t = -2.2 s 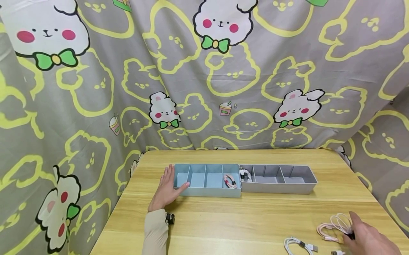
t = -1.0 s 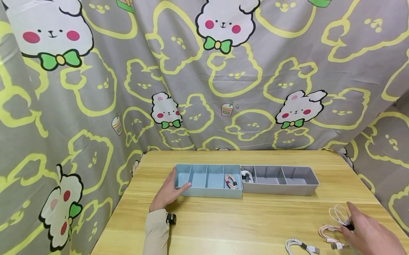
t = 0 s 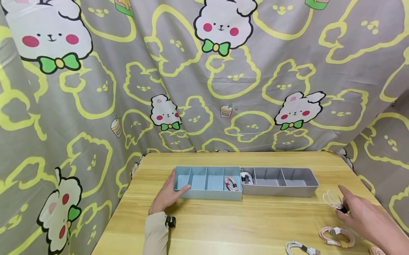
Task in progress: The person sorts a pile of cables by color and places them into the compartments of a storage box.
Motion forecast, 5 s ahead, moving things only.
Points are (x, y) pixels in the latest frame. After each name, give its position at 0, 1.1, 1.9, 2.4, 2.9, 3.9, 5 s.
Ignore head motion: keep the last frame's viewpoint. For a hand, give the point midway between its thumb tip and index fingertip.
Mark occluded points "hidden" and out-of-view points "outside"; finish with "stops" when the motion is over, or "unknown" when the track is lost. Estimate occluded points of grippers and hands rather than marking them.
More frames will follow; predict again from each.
coiled white cable with black tie: (336, 203) (323, 183) (312, 172) (306, 168) (301, 166) (289, 161) (275, 163)
right hand: (340, 201) (326, 180) (313, 169) (307, 166) (303, 162) (290, 159) (276, 161)

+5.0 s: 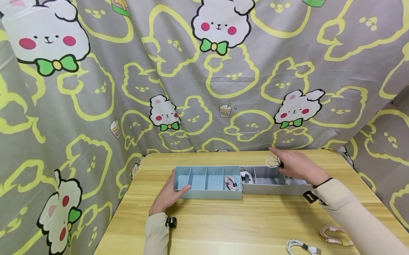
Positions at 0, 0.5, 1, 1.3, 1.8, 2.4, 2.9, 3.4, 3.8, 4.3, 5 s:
coiled white cable with black tie: (275, 162) (271, 164) (268, 166) (266, 167) (265, 168) (264, 171) (263, 174) (265, 179) (271, 180) stops
right hand: (276, 160) (272, 162) (269, 163) (267, 164) (266, 164) (266, 168) (266, 171) (267, 167) (272, 163) (284, 162) (301, 166)

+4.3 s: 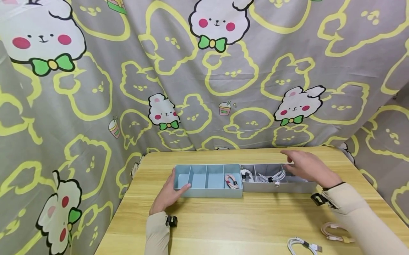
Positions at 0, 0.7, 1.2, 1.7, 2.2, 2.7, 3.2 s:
right hand: (284, 161) (301, 164) (317, 172) (327, 184) (332, 195) (332, 207) (331, 217)

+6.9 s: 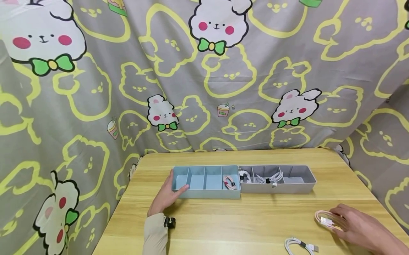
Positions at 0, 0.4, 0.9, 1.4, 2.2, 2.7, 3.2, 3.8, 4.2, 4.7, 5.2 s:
coiled pink cable: (330, 221) (330, 217) (328, 213) (325, 209) (318, 203) (310, 196) (301, 190) (291, 185) (282, 180) (276, 175) (264, 170)
right hand: (332, 225) (331, 221) (329, 217) (327, 214) (318, 209) (309, 201) (302, 196) (293, 189) (284, 184) (278, 179) (266, 172)

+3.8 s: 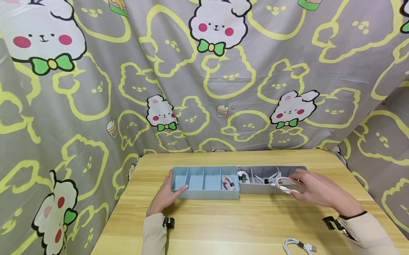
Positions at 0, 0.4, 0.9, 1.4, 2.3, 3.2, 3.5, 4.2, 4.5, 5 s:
coiled pink cable: (289, 185) (280, 180) (274, 176) (263, 171) (243, 167) (227, 167) (222, 168) (216, 169) (214, 169) (212, 171)
right hand: (291, 189) (282, 184) (277, 179) (265, 173) (245, 169) (229, 170) (224, 172) (219, 174) (217, 175) (215, 177)

